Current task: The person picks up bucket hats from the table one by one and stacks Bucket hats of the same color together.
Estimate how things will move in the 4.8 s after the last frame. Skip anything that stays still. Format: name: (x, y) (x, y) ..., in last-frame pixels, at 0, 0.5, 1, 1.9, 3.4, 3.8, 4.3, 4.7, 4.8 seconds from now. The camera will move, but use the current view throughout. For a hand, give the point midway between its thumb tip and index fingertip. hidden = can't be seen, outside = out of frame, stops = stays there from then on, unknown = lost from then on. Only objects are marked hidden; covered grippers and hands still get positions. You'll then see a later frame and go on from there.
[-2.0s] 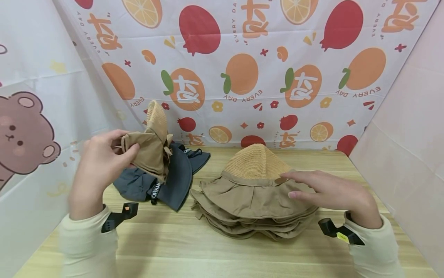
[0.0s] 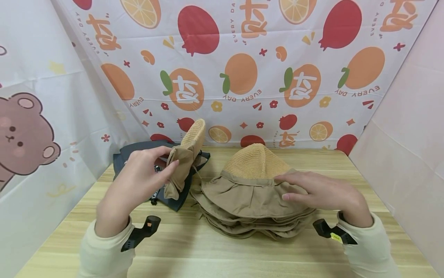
tan bucket hat with woven crown: (184, 158) (191, 163) (203, 161) (204, 170) (220, 146) (240, 145) (255, 157) (266, 166) (265, 166)
left hand: (166, 162) (178, 169) (197, 182) (200, 198) unknown
right hand: (267, 190) (261, 189) (226, 169) (210, 171) (263, 136) (286, 125) (295, 131) (297, 140) (296, 143)

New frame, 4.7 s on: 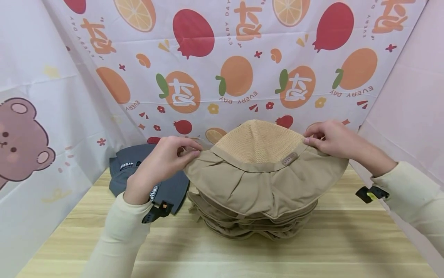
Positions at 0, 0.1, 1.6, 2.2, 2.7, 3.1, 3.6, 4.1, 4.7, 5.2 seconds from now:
tan bucket hat with woven crown: (262, 167) (262, 168) (257, 177) (256, 180) (252, 182) (256, 184) (259, 185) (259, 185) (252, 179) (253, 180)
left hand: (189, 154) (190, 156) (190, 167) (192, 172) (221, 169) (240, 179) (240, 181) (240, 182) (235, 178) (235, 179)
right hand: (293, 141) (292, 144) (288, 162) (284, 168) (257, 168) (250, 167) (252, 169) (252, 173) (247, 170) (248, 170)

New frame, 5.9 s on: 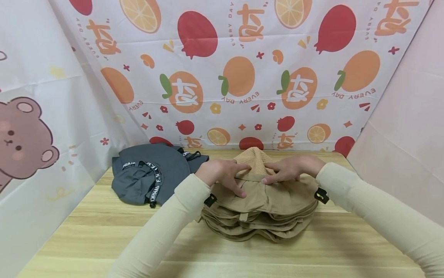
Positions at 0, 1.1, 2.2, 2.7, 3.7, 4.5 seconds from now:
dark gray bucket hat with lettered band: (154, 174) (154, 174) (154, 174) (154, 174) (154, 174) (151, 164)
left hand: (238, 181) (207, 171) (162, 176) (149, 178) (147, 187) (149, 189)
right hand: (251, 172) (257, 168) (265, 173) (267, 173) stops

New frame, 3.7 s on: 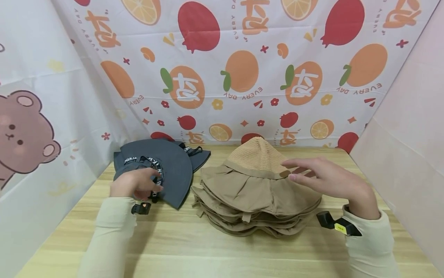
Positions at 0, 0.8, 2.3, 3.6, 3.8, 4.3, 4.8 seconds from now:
dark gray bucket hat with lettered band: (157, 169) (157, 168) (161, 164) (159, 179) (159, 181) (161, 181) (157, 184)
left hand: (148, 187) (151, 189) (127, 175) unknown

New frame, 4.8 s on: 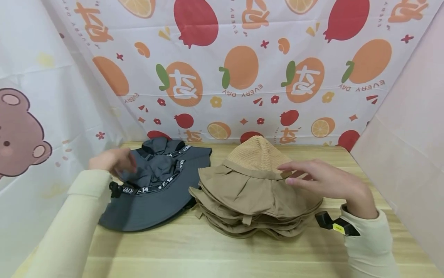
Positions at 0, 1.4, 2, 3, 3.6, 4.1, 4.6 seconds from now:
dark gray bucket hat with lettered band: (165, 146) (155, 138) (149, 122) (181, 129) (163, 138) (142, 147) (145, 166)
left hand: (123, 172) (118, 137) (99, 110) (123, 110) (94, 128) (70, 137) (83, 158)
right hand: (271, 178) (270, 179) (266, 171) (229, 121) (213, 127) (194, 124) (190, 137)

